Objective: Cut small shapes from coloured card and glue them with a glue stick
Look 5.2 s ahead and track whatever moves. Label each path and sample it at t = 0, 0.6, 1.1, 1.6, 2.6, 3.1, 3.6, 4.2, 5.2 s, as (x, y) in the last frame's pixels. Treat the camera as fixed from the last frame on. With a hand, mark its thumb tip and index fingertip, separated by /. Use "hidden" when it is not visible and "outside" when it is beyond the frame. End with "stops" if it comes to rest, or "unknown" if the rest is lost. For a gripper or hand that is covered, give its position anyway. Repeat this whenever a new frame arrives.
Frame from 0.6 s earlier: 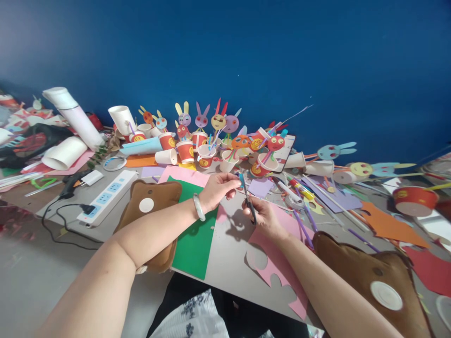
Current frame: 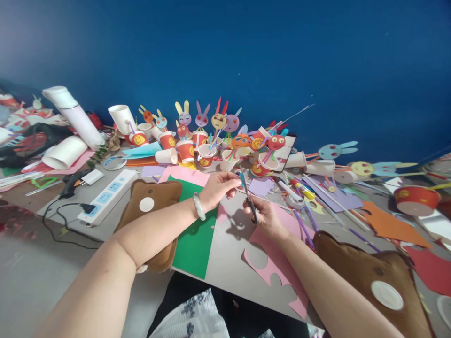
left hand: (244, 180)/(238, 182) (243, 180)/(237, 182) (240, 180)/(235, 181) (237, 180)/(233, 180) (235, 178)/(231, 178) (240, 180)/(235, 182) (241, 183)/(237, 186) stops

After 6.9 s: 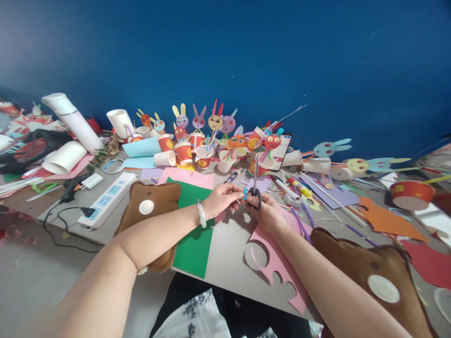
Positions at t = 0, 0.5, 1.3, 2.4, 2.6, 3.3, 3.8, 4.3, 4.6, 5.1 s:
black-handled scissors: (255, 189) (255, 189) (243, 200) (243, 200) (243, 200) (248, 192) (259, 189) (258, 191) (248, 197) (246, 198)
small blue card piece: (245, 193) (247, 194) (236, 178) (236, 177) (236, 176) (237, 177) (244, 191) (244, 196) (241, 187) (239, 186)
left hand: (248, 194)/(244, 195) (250, 197)/(243, 199) (238, 179)/(234, 182) (237, 180)/(234, 183) (238, 179)/(234, 183) (240, 180)/(235, 184) (247, 194)/(242, 195) (249, 191)/(242, 193) (246, 186)/(240, 188) (241, 180)/(237, 184)
right hand: (247, 197)/(247, 201) (247, 198)/(248, 203) (239, 208)/(238, 211) (239, 208)/(241, 214) (239, 207)/(241, 214) (243, 198)/(244, 210) (246, 197)/(246, 200) (244, 199)/(246, 204) (241, 204)/(246, 207) (241, 206)/(244, 209)

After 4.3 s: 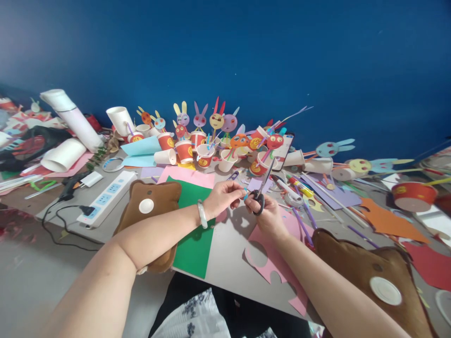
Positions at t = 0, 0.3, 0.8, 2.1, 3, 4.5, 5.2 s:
black-handled scissors: (260, 191) (250, 197) (248, 198) (248, 199) (249, 198) (258, 201) (260, 192)
small blue card piece: (245, 196) (243, 187) (241, 186) (240, 189) (240, 188) (239, 194) (242, 194)
left hand: (251, 191)/(244, 193) (247, 186)/(242, 188) (243, 180)/(238, 183) (242, 181)/(238, 184) (243, 181)/(238, 184) (241, 188)/(237, 189) (244, 189)/(241, 191)
right hand: (246, 199)/(248, 204) (242, 204)/(247, 207) (243, 207)/(245, 209) (242, 208)/(246, 211) (243, 209)/(249, 212) (255, 213)/(268, 213) (255, 198)/(267, 206)

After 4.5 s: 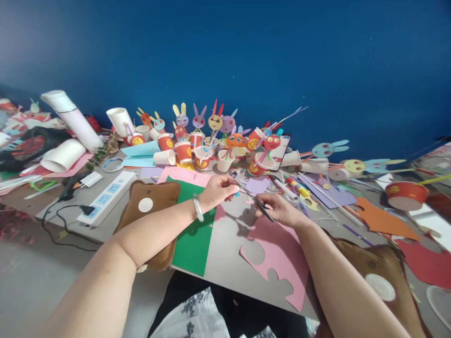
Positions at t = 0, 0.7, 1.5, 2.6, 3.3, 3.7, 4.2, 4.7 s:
black-handled scissors: (256, 200) (257, 192) (253, 191) (256, 191) (254, 190) (254, 190) (249, 191) (249, 190)
small blue card piece: (237, 193) (240, 193) (246, 195) (244, 198) (242, 195) (242, 195) (239, 194) (238, 195)
left hand: (239, 188)/(235, 189) (242, 188)/(238, 191) (248, 191)/(244, 193) (249, 193)/(246, 195) (245, 186)/(239, 197) (246, 185)/(239, 196) (241, 192)/(236, 196) (233, 180)/(236, 194)
right hand: (252, 212)/(265, 211) (252, 197)/(264, 204) (247, 198)/(245, 206) (246, 197)/(247, 205) (241, 201)/(242, 204) stops

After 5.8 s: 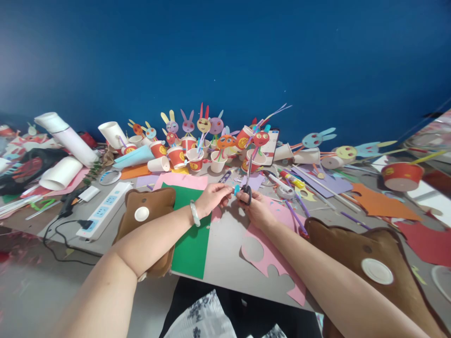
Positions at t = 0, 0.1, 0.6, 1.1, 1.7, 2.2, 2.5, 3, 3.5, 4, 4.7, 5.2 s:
black-handled scissors: (247, 185) (247, 185) (245, 187) (246, 187) (248, 187) (247, 187) (245, 188) (243, 188) (244, 188) (246, 187) (246, 187) (235, 197)
small blue card piece: (236, 190) (236, 190) (238, 192) (235, 192) (237, 190) (240, 191) (238, 192) (233, 195) (234, 193) (235, 190) (235, 189) (226, 178)
left hand: (235, 188)/(233, 193) (235, 187)/(233, 193) (238, 191)/(239, 191) (240, 191)/(235, 194) (237, 194)/(240, 193) (239, 194)/(242, 194) (240, 196)/(239, 196) (238, 190)/(232, 193) (237, 188)/(231, 192) (239, 191)/(233, 195) (238, 191)/(234, 193) (227, 179)/(223, 181)
right hand: (237, 193)/(239, 197) (237, 193)/(239, 197) (236, 196)/(239, 200) (236, 195)/(239, 200) (238, 195)/(240, 199) (237, 197)/(241, 203) (235, 199)/(235, 200) (235, 198)/(236, 201) (234, 197)/(237, 201) (236, 195)/(238, 198) (236, 195)/(240, 200) (229, 206)/(231, 208)

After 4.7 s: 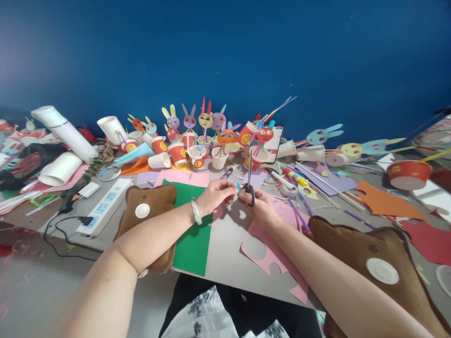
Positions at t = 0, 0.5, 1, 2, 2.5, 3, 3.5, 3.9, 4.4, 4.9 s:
black-handled scissors: (249, 184) (238, 195) stops
small blue card piece: (238, 187) (228, 175) (231, 176) (230, 175) stops
left hand: (242, 188)/(236, 191) (229, 176)/(226, 179) stops
right hand: (239, 192)/(242, 198) (232, 203)/(234, 206) (233, 204)/(236, 208) (232, 204)/(235, 208) (233, 203)/(236, 208) (233, 202)/(237, 209) (233, 202)/(238, 208) stops

